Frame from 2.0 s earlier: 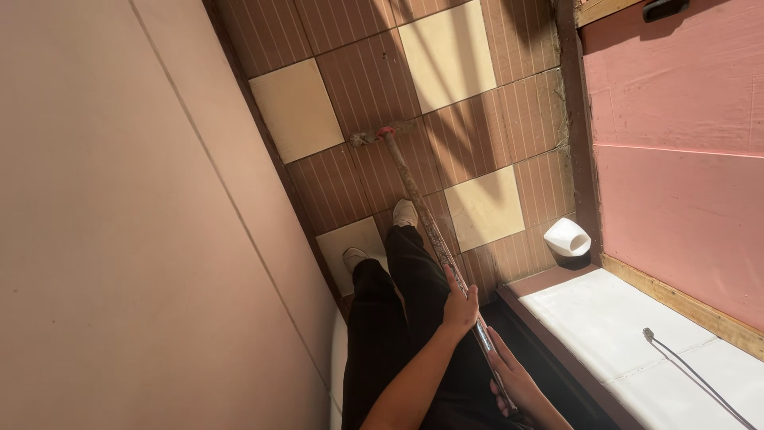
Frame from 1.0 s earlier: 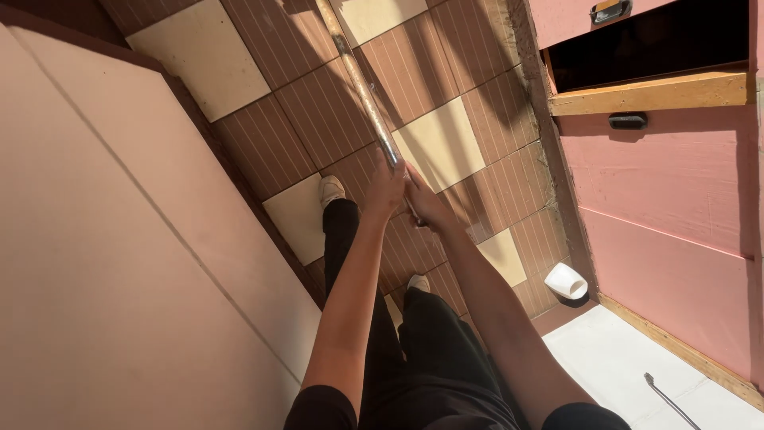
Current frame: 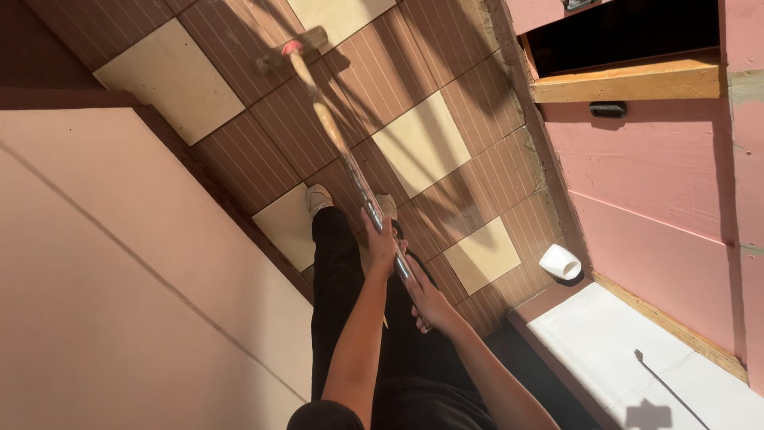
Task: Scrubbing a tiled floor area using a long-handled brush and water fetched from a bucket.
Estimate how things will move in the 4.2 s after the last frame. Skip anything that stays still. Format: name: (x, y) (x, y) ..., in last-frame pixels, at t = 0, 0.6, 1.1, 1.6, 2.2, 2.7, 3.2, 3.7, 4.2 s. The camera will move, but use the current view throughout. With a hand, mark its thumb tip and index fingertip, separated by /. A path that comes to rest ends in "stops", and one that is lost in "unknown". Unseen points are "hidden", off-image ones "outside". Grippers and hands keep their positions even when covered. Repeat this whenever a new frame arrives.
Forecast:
long-handled scrub brush: (350, 162) (220, 117) (166, 72) (149, 27) outside outside outside outside outside
left hand: (387, 210)/(362, 201) (257, 134)/(236, 138) (218, 105)/(199, 105) (192, 44)/(164, 42) outside outside outside outside outside
right hand: (408, 272)/(410, 250) (290, 230)/(300, 206) (184, 140)/(201, 124) (170, 95)/(188, 85) outside outside outside outside outside

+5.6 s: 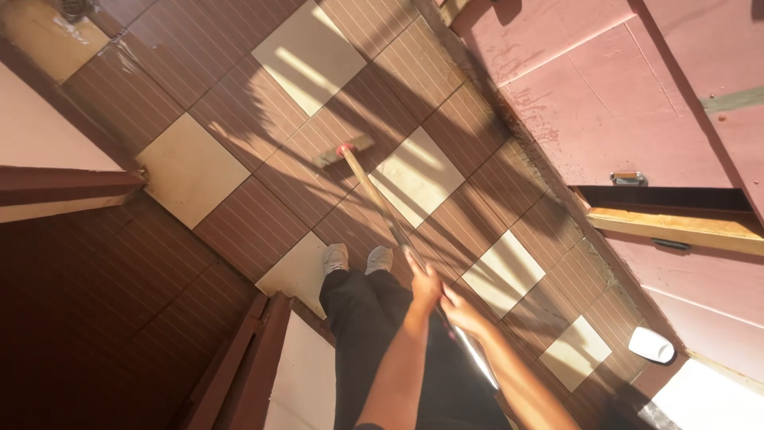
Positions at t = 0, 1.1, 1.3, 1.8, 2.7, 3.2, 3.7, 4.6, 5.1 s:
long-handled scrub brush: (399, 233) (343, 140) (350, 139) (284, 54) outside outside outside outside outside
left hand: (429, 266)/(404, 256) (373, 183)/(351, 171) (380, 192)/(355, 179) (309, 84)/(288, 74) outside outside outside outside outside
right hand: (440, 300)/(439, 284) (374, 207)/(382, 192) (374, 209)/(386, 198) (302, 103)/(315, 94) outside outside outside outside outside

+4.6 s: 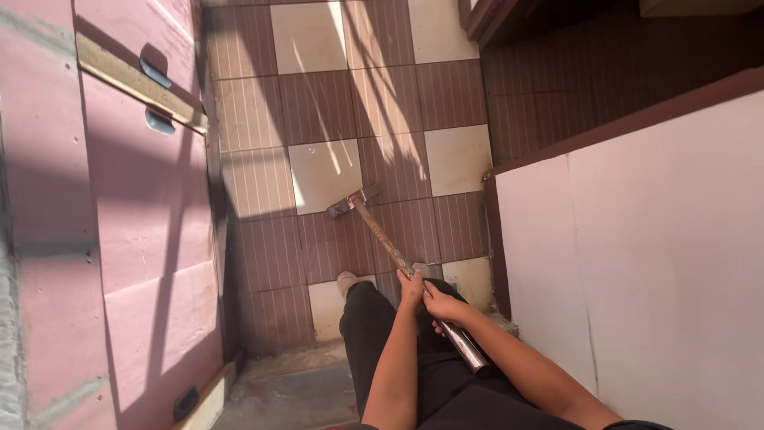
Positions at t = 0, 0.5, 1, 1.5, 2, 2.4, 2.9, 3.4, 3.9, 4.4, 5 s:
long-handled scrub brush: (396, 257) (359, 239) (338, 75) (321, 16) outside outside outside outside outside outside outside
left hand: (419, 269)/(395, 266) (373, 254)/(358, 250) (347, 107)/(335, 104) (341, 54)/(322, 42) (320, 4)/(305, 0) outside outside outside outside outside outside
right hand: (424, 294)/(426, 281) (368, 269)/(371, 257) (339, 94)/(342, 93) (328, 30)/(333, 32) outside outside outside outside outside outside outside

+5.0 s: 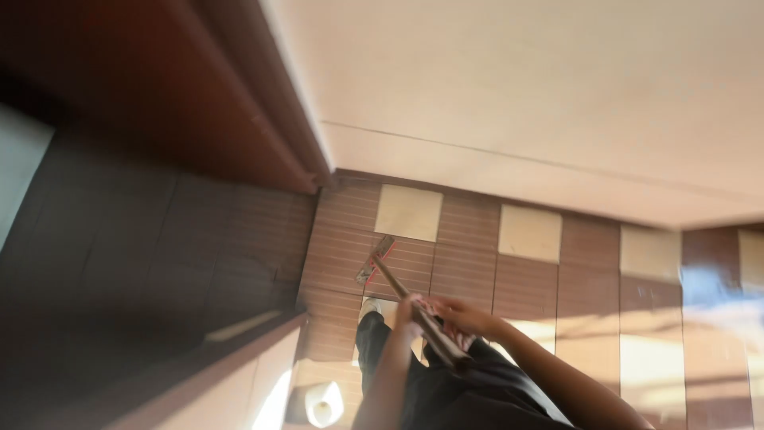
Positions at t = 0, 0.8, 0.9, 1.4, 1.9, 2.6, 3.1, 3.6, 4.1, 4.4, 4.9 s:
long-handled scrub brush: (406, 299) (508, 311) (542, 331) (717, 409) outside outside outside outside outside outside outside
left hand: (419, 295)/(415, 296) (515, 313)/(507, 315) (546, 331)/(537, 334) (711, 400)/(702, 402) outside outside outside outside outside outside outside
right hand: (440, 305)/(431, 299) outside/(603, 412) outside outside outside outside outside outside outside outside outside

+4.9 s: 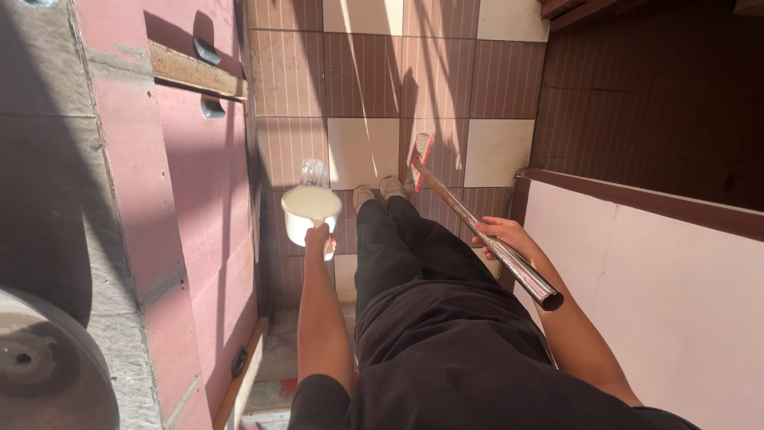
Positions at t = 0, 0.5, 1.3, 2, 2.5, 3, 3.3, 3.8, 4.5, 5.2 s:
long-handled scrub brush: (472, 222) (458, 217) (456, 217) (416, 192) (412, 174) (419, 30) outside outside outside outside
white plastic water dipper: (312, 213) (298, 78) outside outside outside outside hidden hidden hidden hidden
left hand: (325, 227)/(326, 235) (334, 121)/(320, 121) outside/(10, 209) outside (133, 174)/(93, 160) (374, 44)/(370, 46) outside outside outside outside
right hand: (477, 224)/(474, 225) (466, 237)/(473, 222) (458, 217)/(452, 223) (416, 197)/(427, 194) (405, 192)/(408, 188) (417, 60)/(433, 47) outside outside outside unknown

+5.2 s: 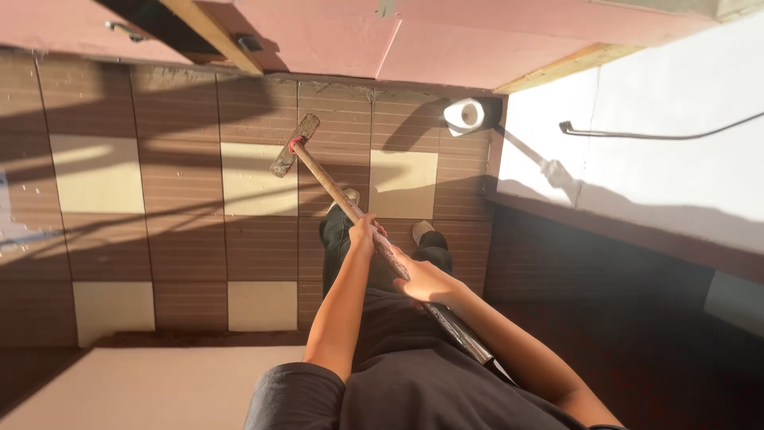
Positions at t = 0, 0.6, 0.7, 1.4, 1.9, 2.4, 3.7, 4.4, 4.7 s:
long-handled scrub brush: (372, 234) (358, 258) (340, 260) (221, 246) (102, 214) outside outside outside outside
left hand: (372, 212)/(373, 220) (365, 251)/(369, 250) (345, 252)/(352, 251) (241, 239)/(251, 236) (121, 204)/(136, 204) (16, 211)/(41, 218) outside outside outside
right hand: (394, 285)/(390, 241) (393, 281)/(384, 264) (369, 283)/(363, 266) (244, 271)/(242, 253) (106, 227)/(111, 212) outside outside outside outside

